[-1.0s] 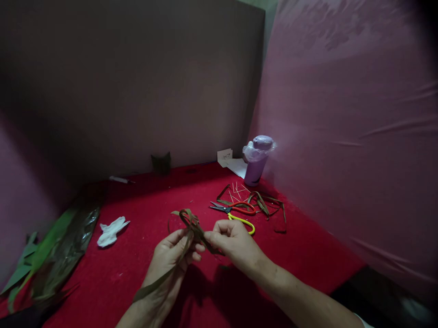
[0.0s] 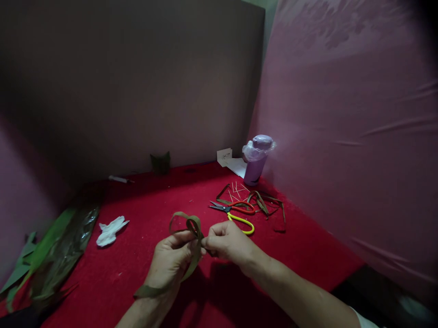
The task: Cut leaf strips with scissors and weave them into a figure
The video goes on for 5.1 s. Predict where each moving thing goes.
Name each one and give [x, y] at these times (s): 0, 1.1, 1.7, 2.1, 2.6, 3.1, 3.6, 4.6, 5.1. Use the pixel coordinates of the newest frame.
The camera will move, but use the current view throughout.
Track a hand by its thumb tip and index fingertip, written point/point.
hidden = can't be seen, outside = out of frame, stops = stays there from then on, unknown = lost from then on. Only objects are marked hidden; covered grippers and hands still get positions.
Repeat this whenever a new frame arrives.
woven green leaf-strip figure: [197, 239] [196, 236] [198, 238] [198, 237] [194, 235] [193, 234] [194, 235] [197, 238] [187, 240]
left hand: [202, 242]/[196, 236] [202, 239]/[200, 237] [204, 239]/[200, 234] [202, 238]/[198, 235] [200, 235]/[199, 235] [198, 234]/[194, 232] [200, 234]/[196, 234] [203, 234]/[203, 242] [197, 232]/[196, 244]
right hand: [205, 245]/[212, 251] [200, 238]/[210, 251] [202, 239]/[211, 250] [200, 239]/[210, 253] [198, 237]/[209, 252] [202, 233]/[204, 240] [198, 240]/[201, 245] [203, 228]/[204, 235] [200, 237]/[193, 231]

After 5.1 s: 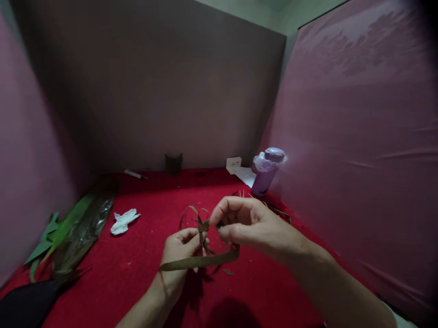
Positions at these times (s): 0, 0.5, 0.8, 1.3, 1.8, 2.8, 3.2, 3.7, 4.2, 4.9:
woven green leaf-strip figure: [203, 235] [197, 229] [202, 229] [201, 229] [205, 233] [209, 238] stops
left hand: [209, 230]/[207, 243] [200, 226]/[198, 238] [207, 230]/[206, 236] [206, 226]/[205, 234] [210, 232]/[210, 235] [215, 237]/[216, 241] [214, 240]/[217, 240] [214, 242]/[219, 240] [215, 245]/[217, 243] [214, 241]/[215, 248]
right hand: [221, 232]/[215, 225] [263, 208]/[256, 211] [214, 220]/[215, 209] [207, 223]/[210, 223] [209, 230]/[208, 233] [214, 234]/[213, 239] stops

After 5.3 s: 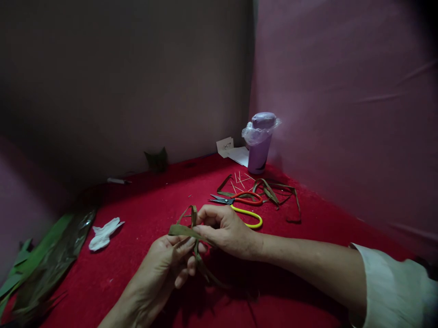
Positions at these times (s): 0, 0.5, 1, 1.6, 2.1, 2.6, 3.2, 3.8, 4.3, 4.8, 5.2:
woven green leaf-strip figure: [192, 237] [189, 235] [192, 235] [194, 237] [182, 235] [172, 230] [171, 229] [144, 222] [108, 217] [161, 225] [173, 229]
left hand: [199, 240]/[201, 245] [193, 235]/[194, 237] [195, 233]/[194, 237] [198, 235]/[199, 244] [189, 234]/[188, 237] [181, 228]/[176, 228] [180, 227]/[176, 226] [150, 219]/[146, 214] [114, 212]/[109, 208] [169, 222]/[162, 217] [183, 227]/[181, 227]
right hand: [195, 231]/[198, 232] [196, 228]/[196, 229] [194, 229]/[195, 231] [195, 228]/[200, 233] [194, 238]/[197, 241] [191, 247]/[193, 247] [200, 243]/[194, 247] [192, 239]/[194, 244] [198, 235]/[198, 239] [194, 222]/[190, 228] [193, 238]/[189, 241]

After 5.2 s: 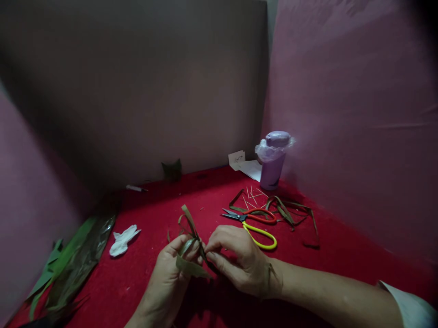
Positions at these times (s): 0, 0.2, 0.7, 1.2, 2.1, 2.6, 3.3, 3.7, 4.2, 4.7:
woven green leaf-strip figure: [192, 244] [196, 245] [205, 252] [208, 255] [208, 257] [208, 256] [209, 259] [206, 254] [200, 243] [201, 247]
left hand: [202, 243]/[198, 243] [202, 245]/[199, 245] [213, 257]/[207, 257] [215, 253]/[211, 257] [215, 255]/[212, 261] [214, 253]/[216, 258] [217, 262]/[216, 272] [217, 255]/[211, 261] [202, 246]/[200, 248] [211, 258]/[205, 249]
right hand: [211, 255]/[207, 258] [212, 250]/[208, 252] [212, 241]/[215, 249] [214, 239]/[219, 245] [214, 240]/[220, 247] [214, 236]/[218, 243] [231, 206]/[234, 210] [222, 214]/[222, 212] [210, 250]/[213, 258] [214, 253]/[214, 262]

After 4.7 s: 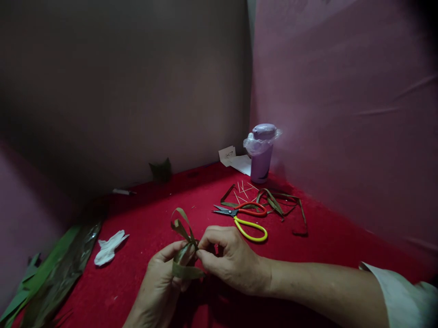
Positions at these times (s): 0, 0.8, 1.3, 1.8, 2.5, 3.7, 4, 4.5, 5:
woven green leaf-strip figure: [188, 248] [188, 248] [195, 253] [200, 264] [196, 266] [196, 260] [195, 260] [189, 265] [196, 267]
left hand: [199, 259]/[193, 249] [198, 252]/[194, 250] [203, 254]/[202, 261] [209, 263]/[204, 276] [205, 266]/[206, 253] [199, 259]/[195, 269] [197, 259]/[198, 265] [194, 259]/[192, 261] [199, 265]/[196, 275]
right hand: [203, 253]/[202, 262] [203, 255]/[204, 265] [202, 238]/[204, 247] [209, 234]/[210, 237] [211, 234]/[212, 240] [209, 230]/[208, 234] [207, 249]/[203, 251] [199, 256]/[204, 264] [204, 227]/[210, 231]

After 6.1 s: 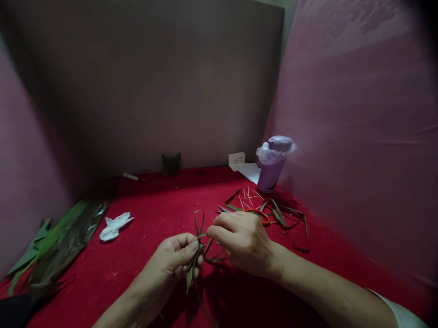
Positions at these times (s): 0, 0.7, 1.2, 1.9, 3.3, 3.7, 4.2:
woven green leaf-strip figure: [197, 250] [196, 247] [199, 248] [190, 241] [201, 246] stops
left hand: [202, 245]/[198, 254] [200, 242]/[196, 249] [202, 244]/[201, 250] [195, 236]/[191, 236] [205, 244]/[203, 249] [206, 244]/[205, 249] [210, 246]/[203, 255]
right hand: [216, 233]/[211, 237] [213, 236]/[211, 242] [212, 236]/[211, 242] [219, 217]/[218, 222] [213, 228]/[209, 231] [209, 227]/[213, 229] [205, 247]/[203, 240]

